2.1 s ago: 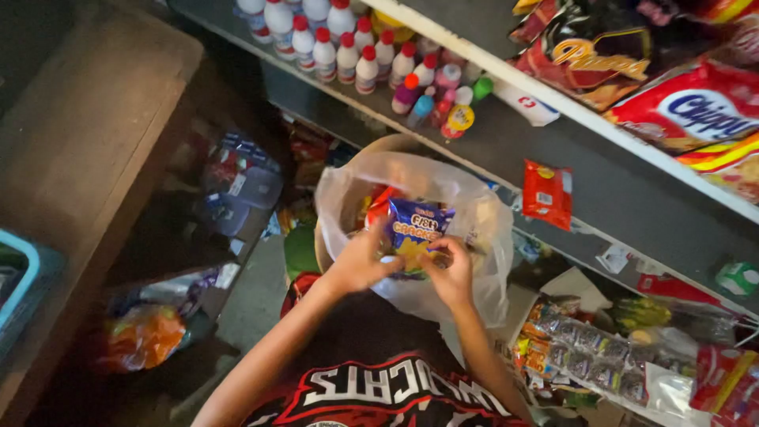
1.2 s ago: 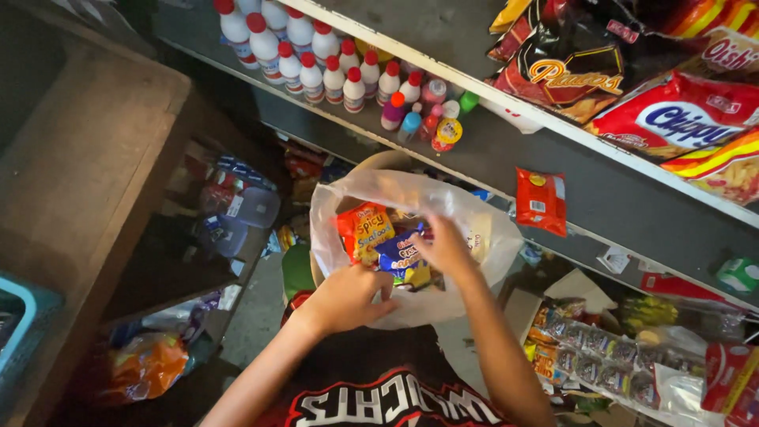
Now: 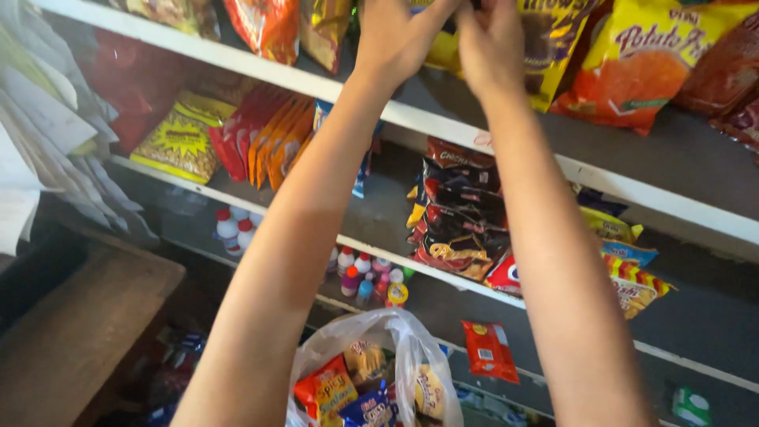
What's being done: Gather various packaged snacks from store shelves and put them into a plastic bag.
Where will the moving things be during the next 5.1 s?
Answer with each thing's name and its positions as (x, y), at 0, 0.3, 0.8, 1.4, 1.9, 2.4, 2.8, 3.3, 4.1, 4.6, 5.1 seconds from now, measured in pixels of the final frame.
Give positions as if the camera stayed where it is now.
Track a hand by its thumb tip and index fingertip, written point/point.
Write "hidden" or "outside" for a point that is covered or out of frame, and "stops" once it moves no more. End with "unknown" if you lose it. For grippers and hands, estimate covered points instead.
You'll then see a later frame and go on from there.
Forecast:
blue Piattos packet: hidden outside (498, 13) (370, 326) (348, 362) (363, 373) stops
yellow Pillows packet: (548, 30) (548, 30) (548, 30) (548, 30) (548, 30) (548, 30) (548, 30) (541, 41) (544, 69) (408, 334) (324, 423)
translucent white plastic bag: (374, 380) (374, 380) (374, 380) (374, 380) (345, 368) (353, 394) (353, 394) (353, 394) (353, 394) (353, 394) (353, 384)
right hand: outside outside (465, 86)/(568, 21) (387, 343)/(406, 318) (357, 399)/(382, 353) (356, 387)/(367, 345) (425, 223)/(460, 187) (526, 70)/(577, 24) (517, 149)/(571, 102) (429, 326)/(444, 294) outside/(343, 399)

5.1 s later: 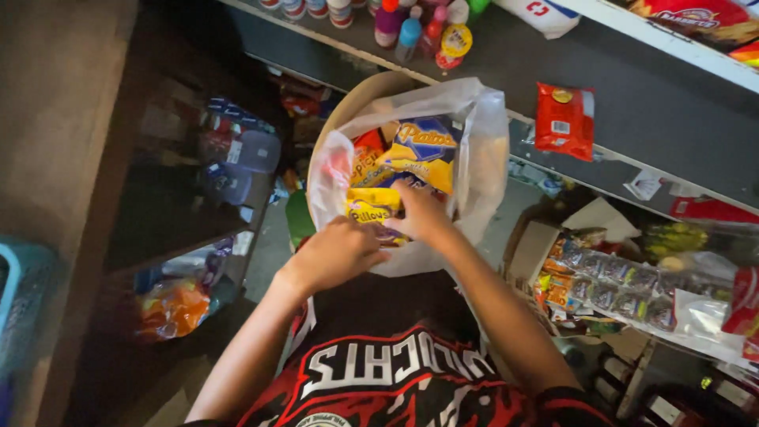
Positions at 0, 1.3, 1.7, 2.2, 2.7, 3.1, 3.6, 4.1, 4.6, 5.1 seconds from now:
blue Piattos packet: (421, 148) (421, 148) (421, 148) (421, 148) (421, 148) (421, 148) (421, 148) (447, 159) (441, 136) (441, 136)
yellow and orange Potato Fries packet: hidden hidden hidden hidden hidden (726, 78) (442, 208) (446, 207) stops
translucent white plastic bag: (409, 178) (559, 349) (559, 349) (559, 349) (559, 349) (559, 349) (427, 187) (442, 168) (431, 174) (445, 163)
left hand: (386, 265)/(369, 260) outside unknown
right hand: (387, 218)/(392, 185) outside unknown

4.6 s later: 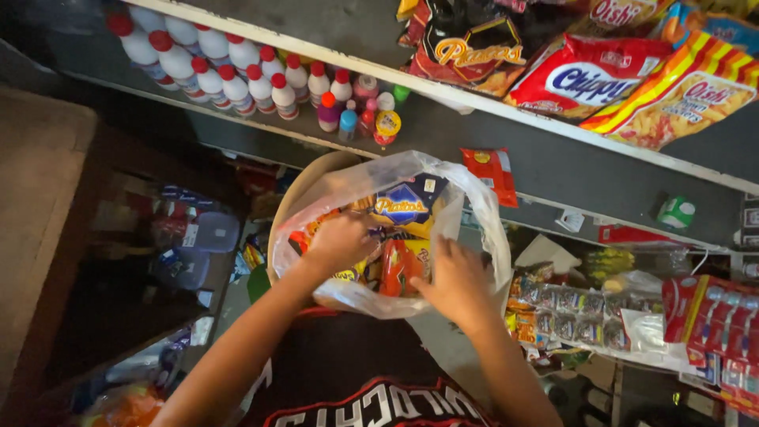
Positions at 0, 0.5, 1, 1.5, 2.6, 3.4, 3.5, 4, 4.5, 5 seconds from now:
yellow and orange Potato Fries packet: hidden hidden hidden hidden hidden (365, 233) (361, 226) (338, 197) (349, 202) (349, 202)
translucent white plastic bag: (391, 235) (403, 225) (384, 241) (384, 241) (384, 241) (384, 241) (384, 241) (374, 221) (428, 236) (428, 236)
left hand: (376, 239)/(373, 226) (345, 204)/(344, 163) (484, 89)/(498, 2) unknown
right hand: (414, 278)/(440, 229) (492, 240)/(493, 200) (435, 130)/(469, 50) unknown

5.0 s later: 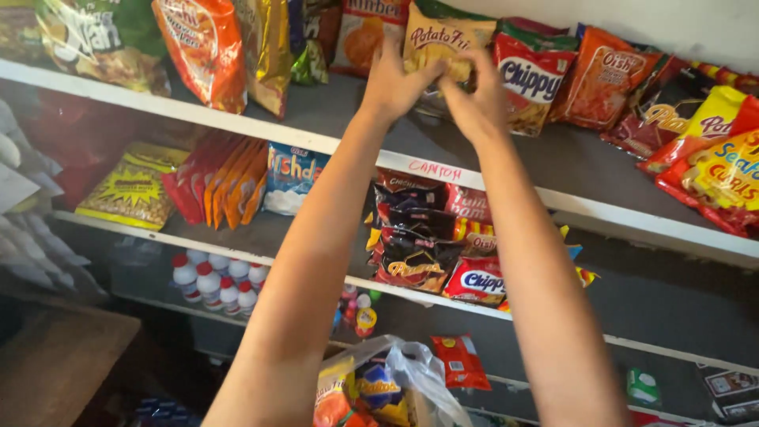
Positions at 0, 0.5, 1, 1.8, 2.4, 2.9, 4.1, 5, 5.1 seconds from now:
cream Potato Fries packet: (444, 50) (441, 53) (434, 54) (405, 252) (377, 359) (381, 357) (400, 335) stops
red Chippy packet: (528, 85) (528, 85) (528, 85) hidden hidden hidden (535, 92) (536, 88) (511, 125)
translucent white plastic bag: (385, 389) (385, 389) (385, 389) (385, 389) (354, 390) (356, 368) (404, 318) stops
left hand: (443, 66)/(411, 35) (433, 95)/(405, 49) (428, 94)/(395, 40) (383, 302)/(363, 251) outside (372, 407)/(374, 384) unknown
right hand: (443, 76)/(464, 53) (415, 120)/(426, 101) (413, 121)/(427, 97) (427, 290)/(469, 257) (395, 382)/(408, 357) (394, 367)/(403, 340) (530, 105)/(561, 67) (515, 132)/(592, 95) (503, 168)/(565, 128)

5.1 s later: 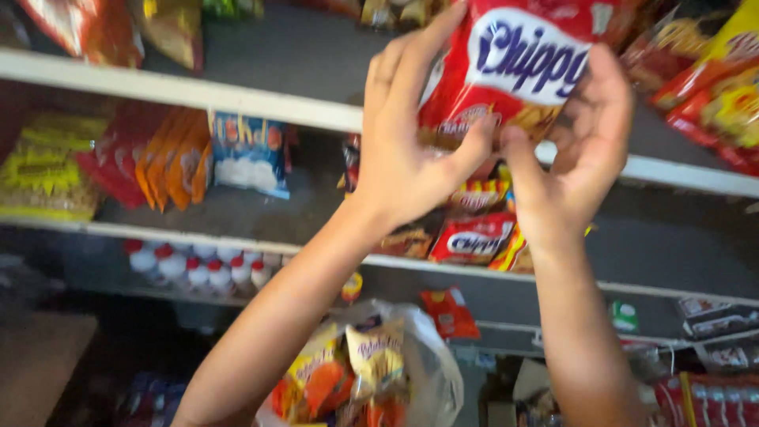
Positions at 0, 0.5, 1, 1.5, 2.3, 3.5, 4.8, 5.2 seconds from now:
red Chippy packet: (519, 69) (374, 304) (340, 377) (335, 372) stops
red and white Rinbee packet: hidden hidden hidden hidden outside outside (373, 379) (376, 369)
translucent white plastic bag: (362, 370) (362, 370) (351, 353) (348, 370) (348, 370) hidden (346, 342) (358, 346)
left hand: (483, 125)/(448, 30) (348, 337)/(332, 293) (321, 424)/(303, 407) (334, 353)/(326, 338) outside outside outside/(342, 422) (365, 362)/(362, 340)
right hand: (502, 126)/(596, 63) (382, 317)/(394, 279) (348, 383)/(347, 365) (344, 372)/(343, 356) outside outside (383, 373)/(386, 361) (383, 360)/(401, 354)

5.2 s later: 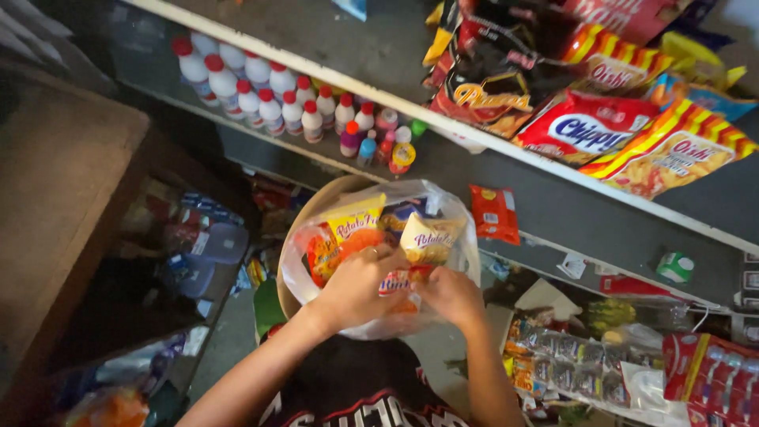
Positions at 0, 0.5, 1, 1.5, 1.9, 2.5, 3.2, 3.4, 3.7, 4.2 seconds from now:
brown Mang Juan chicharron packet: hidden hidden hidden outside outside (583, 122) (443, 279) (422, 291) (373, 314) (385, 329)
translucent white plastic bag: (382, 259) (382, 259) (382, 259) (382, 259) (382, 259) (382, 259) (392, 257) (386, 263) (385, 262) (387, 279)
left hand: (406, 299)/(408, 274) (512, 120)/(519, 87) unknown
right hand: (414, 288)/(433, 286) (537, 161)/(557, 139) outside outside outside (592, 161)/(679, 74) (467, 281)/(480, 248) (448, 299)/(455, 263) (389, 323)/(397, 300) (415, 296)/(428, 254)

